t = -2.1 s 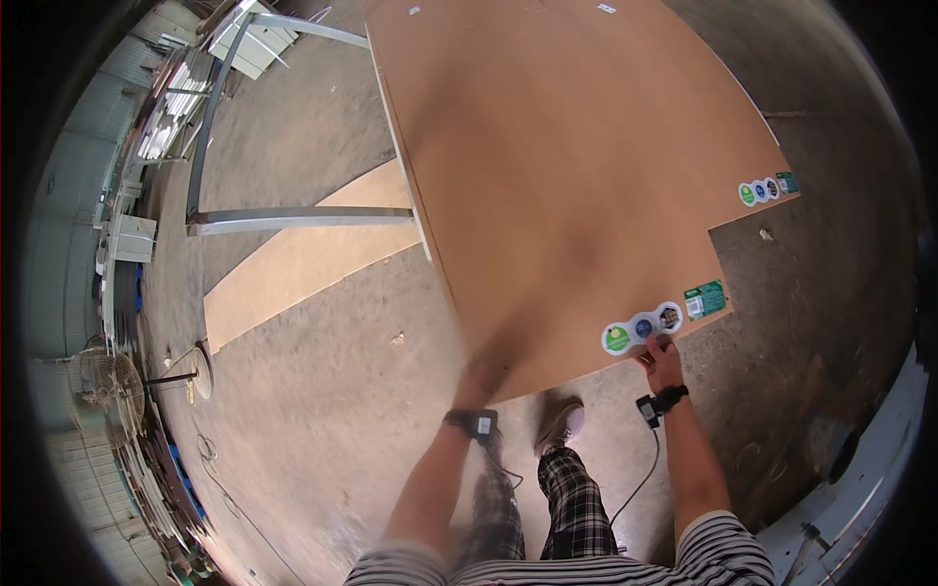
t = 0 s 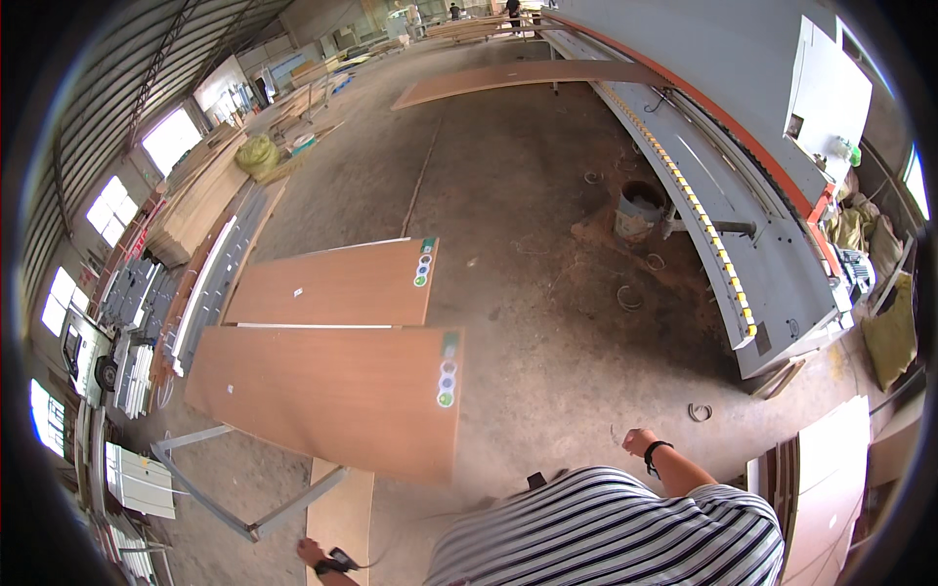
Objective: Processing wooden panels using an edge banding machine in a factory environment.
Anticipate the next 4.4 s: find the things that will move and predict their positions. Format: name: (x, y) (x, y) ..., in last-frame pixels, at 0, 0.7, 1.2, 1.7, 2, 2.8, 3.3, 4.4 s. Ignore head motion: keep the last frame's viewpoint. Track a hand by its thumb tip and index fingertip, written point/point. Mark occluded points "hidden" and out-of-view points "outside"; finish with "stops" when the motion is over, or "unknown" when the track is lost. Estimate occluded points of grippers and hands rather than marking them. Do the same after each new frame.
metal-framed panel cart: (256, 527) (267, 518) (286, 525) (324, 492) (311, 470) (288, 481) stops
left hand: (303, 536)/(302, 537) (232, 502)/(251, 510) (271, 503)/(280, 515) (316, 487)/(313, 487) (295, 469)/(293, 478) (292, 489)/(282, 497) (350, 488)/(345, 493) (299, 477)/(283, 471)
right hand: (622, 446)/(626, 444) (551, 488)/(555, 487) (584, 475)/(590, 478) (542, 467)/(543, 467) (545, 471)/(546, 473) (623, 494)/(623, 496) (650, 471)/(648, 474) (603, 470)/(603, 472)

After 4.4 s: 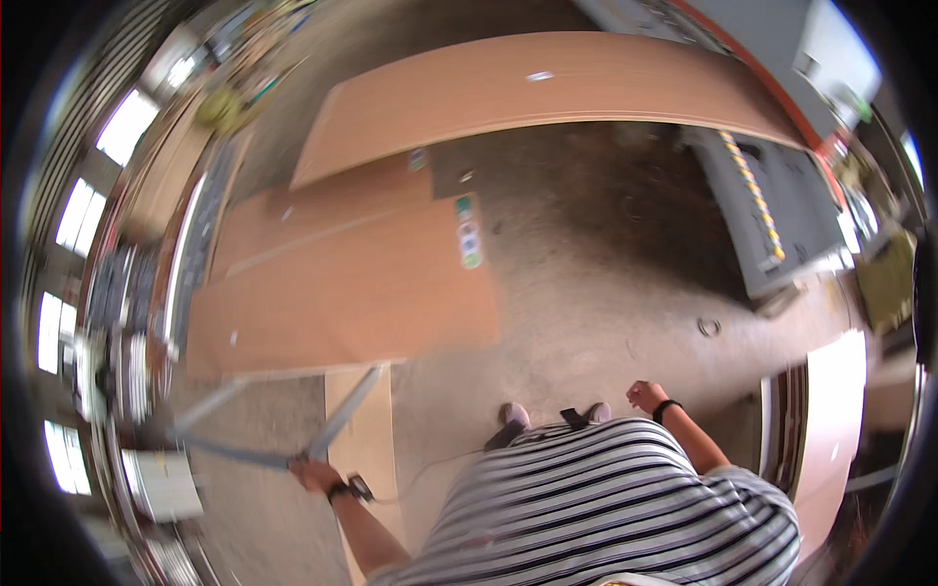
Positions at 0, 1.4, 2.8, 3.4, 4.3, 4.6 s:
long wooden panel with white label: (550, 85) (657, 168) (473, 245) (612, 221) (647, 230) (609, 241)
left hand: (312, 457)/(293, 455) (482, 264)/(485, 285) (410, 351)/(425, 343) (444, 356)/(458, 353) (558, 345)/(569, 342) (486, 376)/(499, 382)
right hand: (631, 391)/(631, 393) (765, 270)/(755, 275) (740, 328)/(730, 332) (720, 339)/(713, 344) (835, 248)/(830, 248) (806, 235)/(800, 241)

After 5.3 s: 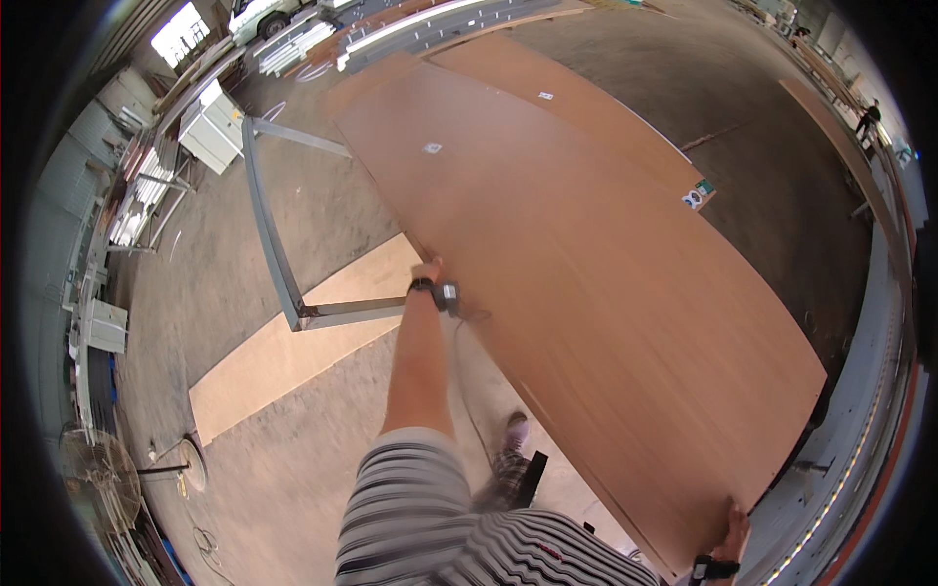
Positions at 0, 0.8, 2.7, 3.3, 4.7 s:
long wooden panel with white label: (564, 278) (568, 231) (591, 264) stops
left hand: (443, 254)/(425, 266) (481, 446)/(472, 432) (457, 422)/(460, 420) (482, 467)/(486, 458) (496, 447)/(493, 444)
right hand: (738, 502)/(733, 498) (624, 390)/(625, 386) (636, 530)/(628, 532) (619, 551)/(617, 551) (603, 565)/(600, 566)

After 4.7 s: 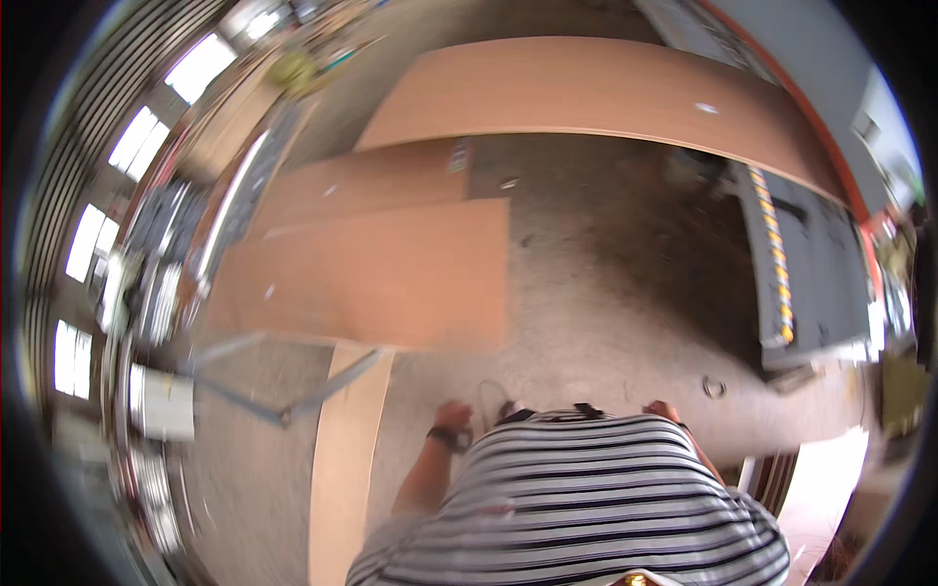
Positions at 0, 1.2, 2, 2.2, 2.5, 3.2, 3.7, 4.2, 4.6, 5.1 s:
wide wooden panel with white label: (601, 91) (601, 91) (703, 262) (693, 284) (698, 308) (544, 254) (525, 268) (649, 298) (691, 298) (607, 295)
left hand: (498, 394)/(495, 395) (534, 342)/(538, 347) (521, 302)/(535, 311) (498, 323)/(517, 329) (489, 353)/(504, 371) (433, 328)/(450, 331) (426, 329)/(444, 329) (462, 350)/(480, 351) (543, 383)/(568, 386) (502, 374)/(506, 378)
right hand: (665, 418)/(666, 422) (696, 416)/(691, 423) (826, 401)/(815, 402) (831, 413)/(816, 425) (819, 444)/(809, 450) (769, 471)/(756, 472) (731, 440)/(718, 444) (723, 448)/(715, 464) (855, 431)/(863, 436) (842, 387)/(836, 387)

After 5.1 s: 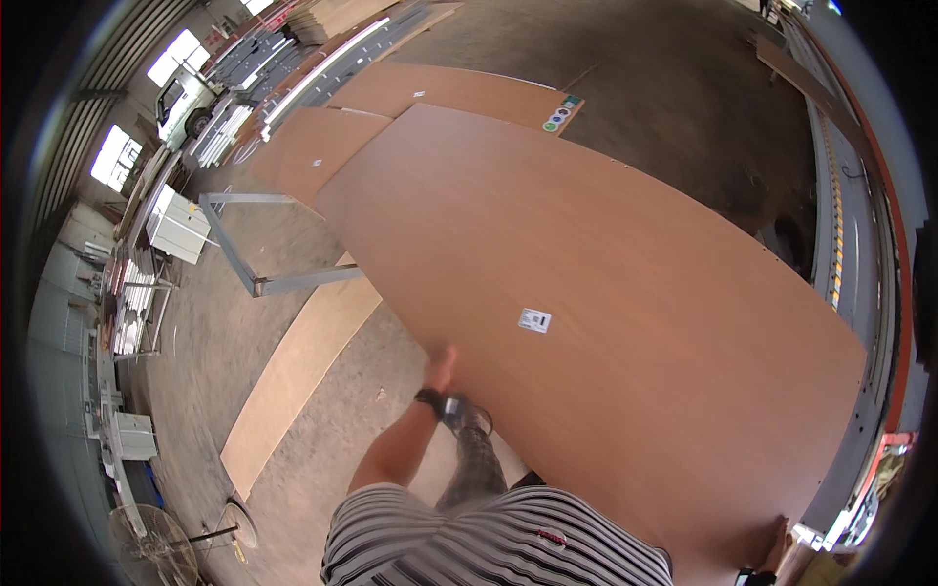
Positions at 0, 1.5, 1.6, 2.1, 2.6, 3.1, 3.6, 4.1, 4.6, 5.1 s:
wide wooden panel with white label: (586, 308) (391, 177) stops
short wooden panel with white label: (806, 88) (806, 88) (806, 88) (806, 88) (806, 88) (806, 88) (806, 88) (806, 88) (806, 88) (792, 337)
left hand: (448, 345)/(452, 349) (359, 280)/(352, 266) (335, 291)/(322, 272) (296, 288)/(296, 285) (291, 292)/(287, 294) (452, 351)/(455, 334) (524, 357)/(527, 343) (547, 379)/(551, 371) (647, 355)/(645, 362) (717, 351)/(701, 351)
right hand: (785, 517)/(780, 513) (547, 306)/(547, 310) (538, 311)/(538, 317) (506, 306)/(504, 312) (576, 400)/(577, 404) (595, 424)/(593, 426) (602, 494)/(602, 493) (588, 491)/(591, 487) (690, 515)/(678, 518) (769, 525)/(761, 524)

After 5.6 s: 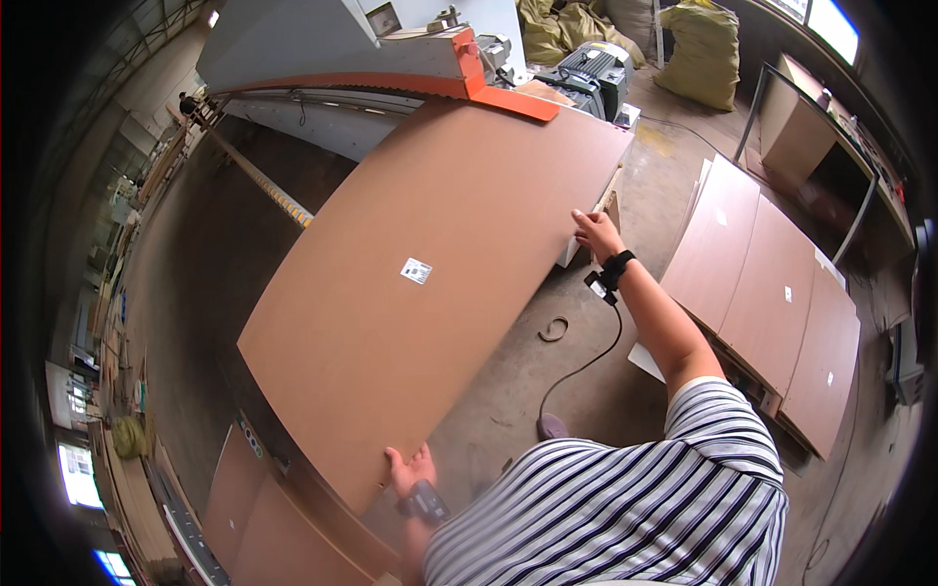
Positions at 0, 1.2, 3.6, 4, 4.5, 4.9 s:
short wooden panel with white label: (425, 286) (410, 374) (262, 483) (235, 475) (220, 452) (238, 460)
left hand: (384, 445)/(394, 434) (343, 529)/(353, 520) (324, 507)/(333, 502) (281, 489)/(289, 488) (262, 459)/(272, 462) (276, 438)/(272, 453)
right hand: (575, 208)/(577, 216) (598, 204)/(608, 215) (277, 422)/(280, 420) (245, 413)/(248, 413) (220, 389)/(225, 390) (252, 388)/(259, 388)

